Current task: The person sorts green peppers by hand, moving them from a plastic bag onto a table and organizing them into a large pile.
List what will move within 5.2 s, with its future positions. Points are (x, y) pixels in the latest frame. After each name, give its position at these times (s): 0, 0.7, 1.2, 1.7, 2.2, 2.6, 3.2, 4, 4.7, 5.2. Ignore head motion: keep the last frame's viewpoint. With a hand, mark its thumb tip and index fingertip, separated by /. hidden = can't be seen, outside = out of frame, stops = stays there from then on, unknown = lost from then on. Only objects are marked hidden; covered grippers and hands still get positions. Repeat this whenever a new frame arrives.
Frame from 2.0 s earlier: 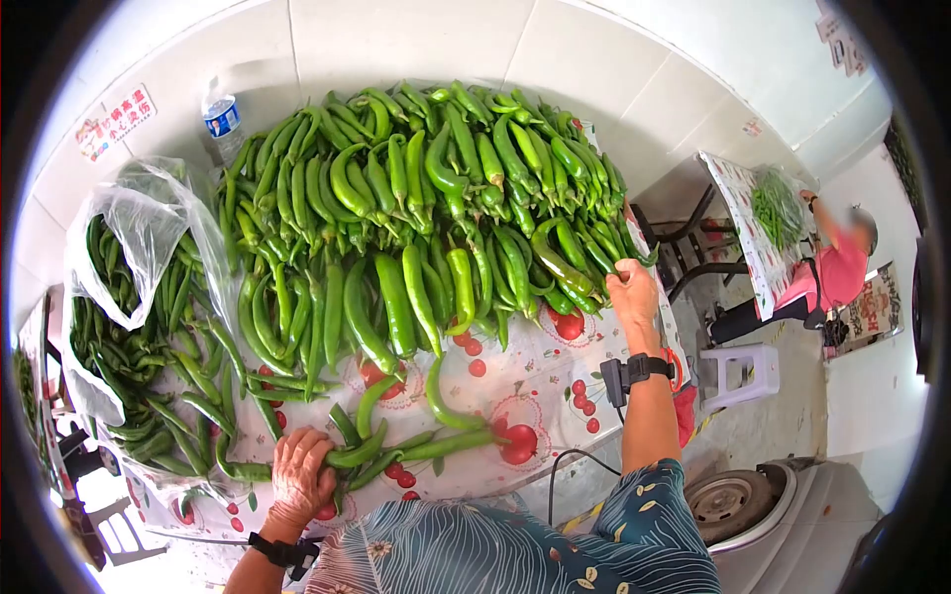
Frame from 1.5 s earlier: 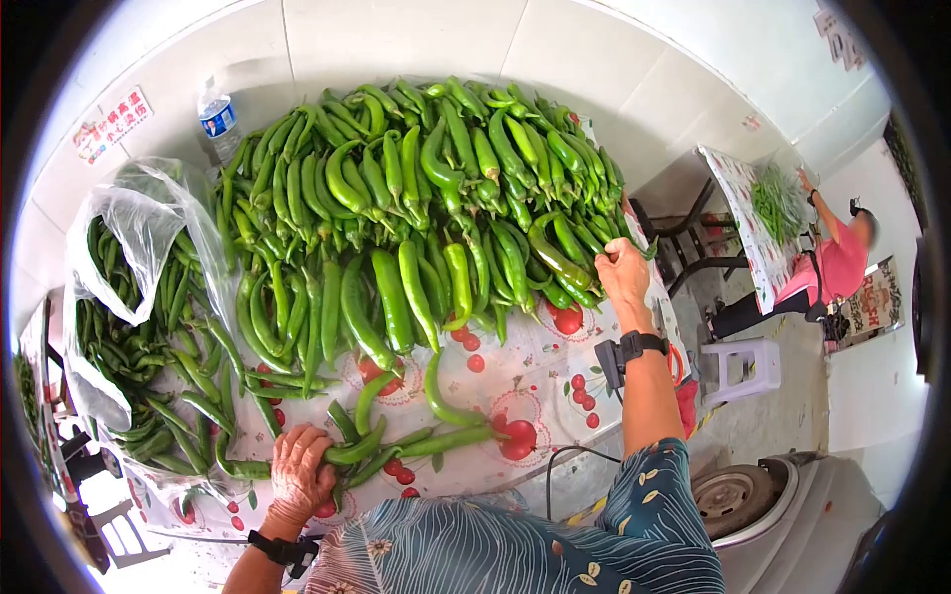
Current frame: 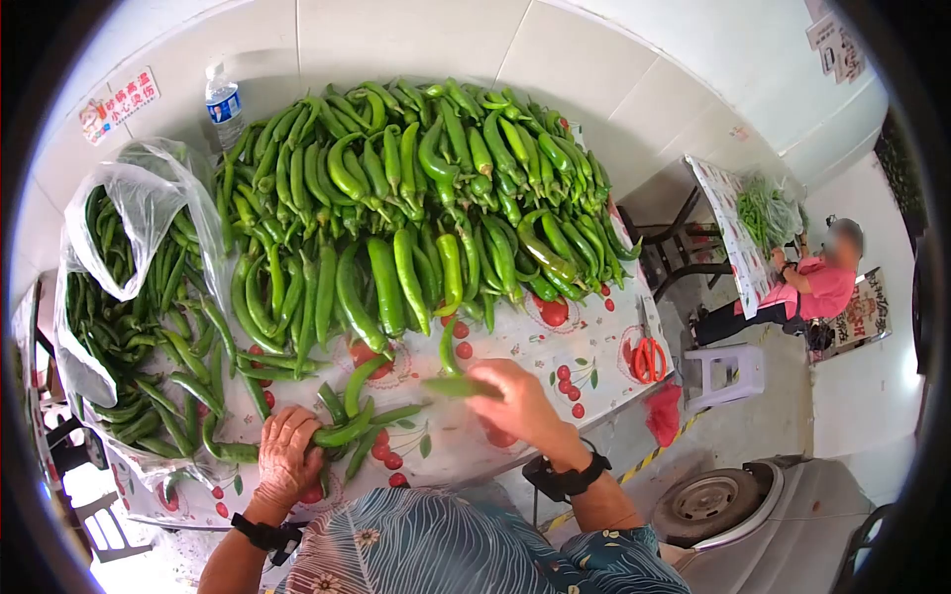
long light green pepper: (464, 389) (601, 225) (590, 234) stops
curved light green pepper: (449, 356) (449, 356) (449, 356) (445, 367) (634, 243) (623, 228) (598, 233) hidden hidden hidden
arched bright green pepper: (357, 380) (357, 380) (357, 380) (357, 380) (357, 380) (357, 380) (357, 380) (357, 380) (395, 393) (582, 272)
right hand: (476, 396)/(476, 375) (608, 240)/(617, 229) (604, 249)/(605, 242) (476, 390)/(474, 370) (623, 280)/(630, 264) (623, 255)/(629, 241) (610, 262)/(609, 251) (447, 398)/(450, 386) (407, 408)/(402, 396) (587, 292)/(586, 283)

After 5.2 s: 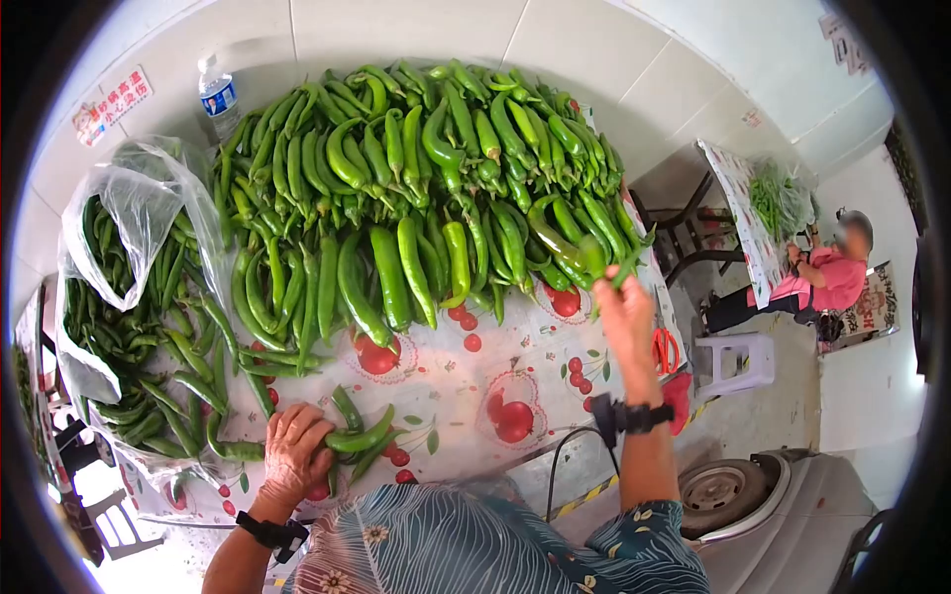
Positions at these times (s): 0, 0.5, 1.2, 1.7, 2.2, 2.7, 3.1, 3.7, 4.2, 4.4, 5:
arched bright green pepper: (596, 261) (638, 228) (632, 234) hidden hidden hidden hidden hidden hidden hidden hidden
short dark green pepper: (348, 410) (348, 410) (348, 410) (348, 410) (340, 402) (346, 386) (391, 417) (541, 307) (603, 235) (595, 235) (603, 241)
right hand: (601, 283)/(600, 273) (630, 230)/(639, 229) (634, 225)/(639, 217) (507, 343)/(500, 325) (358, 438)/(341, 430) (352, 410)/(344, 406) (399, 418)/(388, 405) (544, 326)/(545, 299) (603, 250)/(612, 238) (599, 252)/(608, 237) (534, 321)/(529, 310)

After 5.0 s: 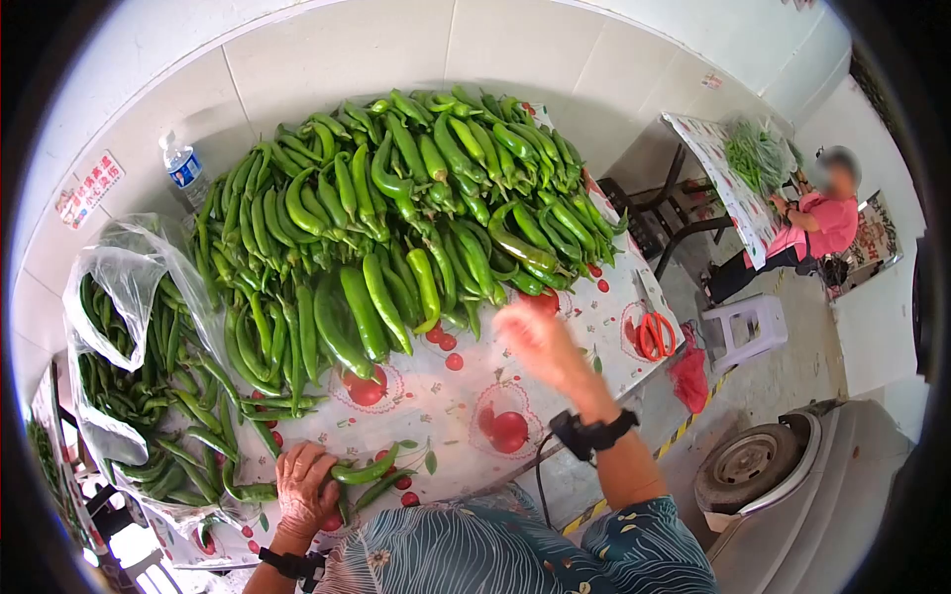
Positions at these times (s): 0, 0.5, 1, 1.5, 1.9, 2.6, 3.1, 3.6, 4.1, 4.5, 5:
plump green pepper: (366, 472) (357, 474) (426, 379) (543, 258) (535, 233) stops
right hand: (503, 331)/(497, 322) (367, 484)/(352, 460) (429, 401)/(423, 378) (545, 272)/(551, 252) (539, 237)/(541, 220) (414, 500)/(404, 484) (406, 498)/(402, 485) stops

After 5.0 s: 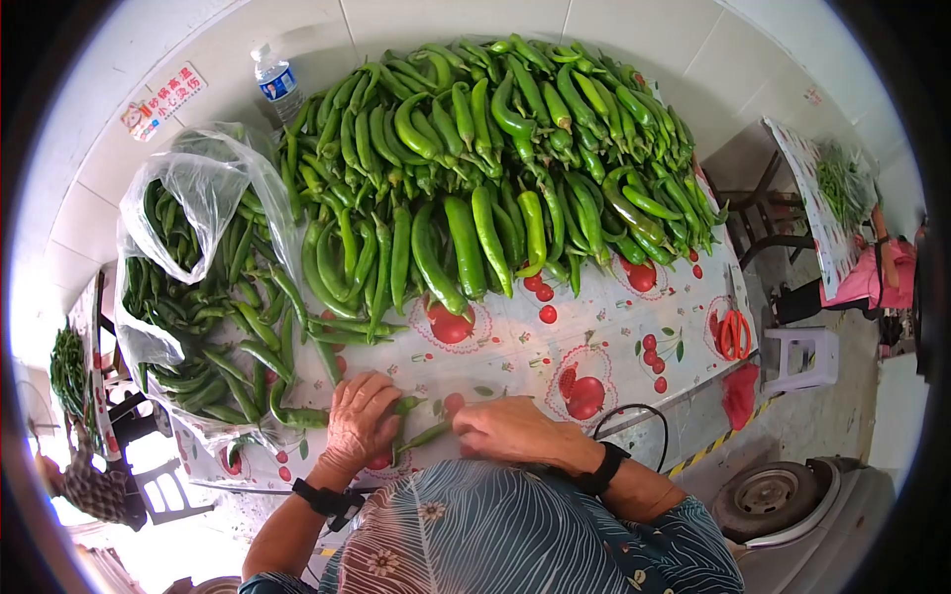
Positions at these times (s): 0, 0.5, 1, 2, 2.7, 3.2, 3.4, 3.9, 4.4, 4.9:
thin dark green pepper: (426, 435) (426, 435) (426, 435) (426, 435) (426, 435) (426, 435) (426, 435) (426, 435) (438, 419) (441, 411)

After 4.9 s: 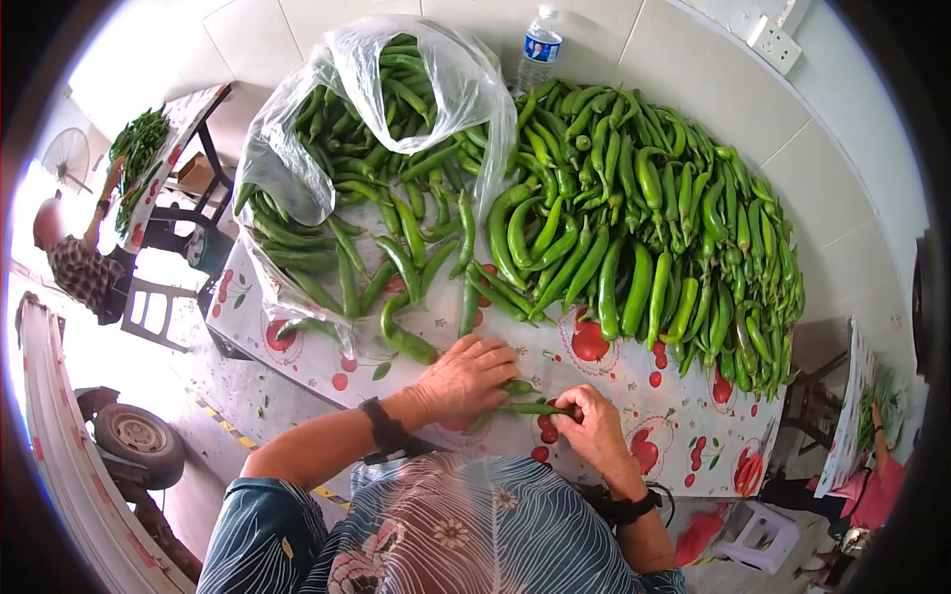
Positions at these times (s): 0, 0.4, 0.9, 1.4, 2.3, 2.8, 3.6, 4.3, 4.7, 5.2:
thin dark green pepper: (532, 408) (536, 408) (579, 399) (578, 399) (577, 397) (577, 398) (581, 401) (782, 361) (735, 329) hidden
right hand: (557, 418)/(560, 407) (559, 418)/(560, 404) (592, 414)/(598, 402) (591, 414)/(598, 403) (592, 413)/(598, 402) (592, 413)/(598, 403) (598, 415)/(600, 403) (766, 379)/(765, 378) (731, 347)/(735, 345) (678, 363)/(678, 354)

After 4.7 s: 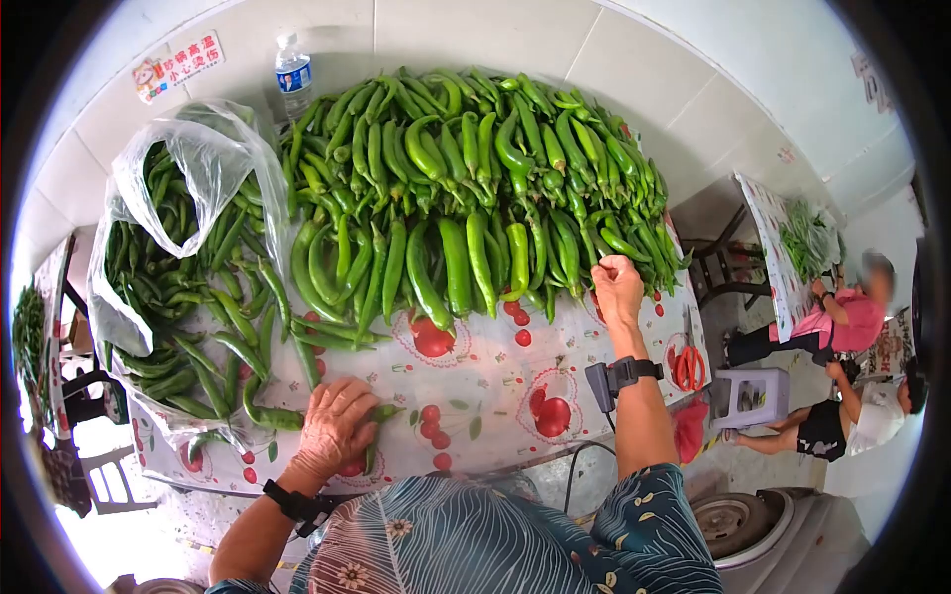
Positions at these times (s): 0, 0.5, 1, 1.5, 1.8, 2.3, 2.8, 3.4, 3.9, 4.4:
small curved green pepper: (376, 419) (376, 419) (388, 432) (595, 250) (592, 247) hidden hidden hidden hidden hidden
pair of slim green peppers: (330, 334) (330, 334) (330, 334) (330, 334) (330, 334) (330, 334) (330, 334) (330, 334) (322, 348) (393, 398)
hooked green pepper: (269, 416) (269, 416) (269, 416) (269, 416) (269, 416) (269, 416) (273, 418) (301, 414) stops
left hand: (370, 429)/(374, 400) (355, 416)/(367, 391) (354, 418)/(366, 399) (361, 419)/(367, 402) (359, 421)/(368, 401) (360, 423)/(369, 404) (273, 429)/(280, 408) (319, 430)/(312, 398) stops
right hand: (595, 266)/(600, 262) (524, 319)/(520, 310) (410, 419)/(407, 409) (595, 267)/(602, 260) (593, 254)/(597, 250) (488, 324)/(483, 316) (400, 412)/(395, 397) (357, 371)/(345, 340) (354, 370)/(347, 356) (422, 415)/(424, 395)

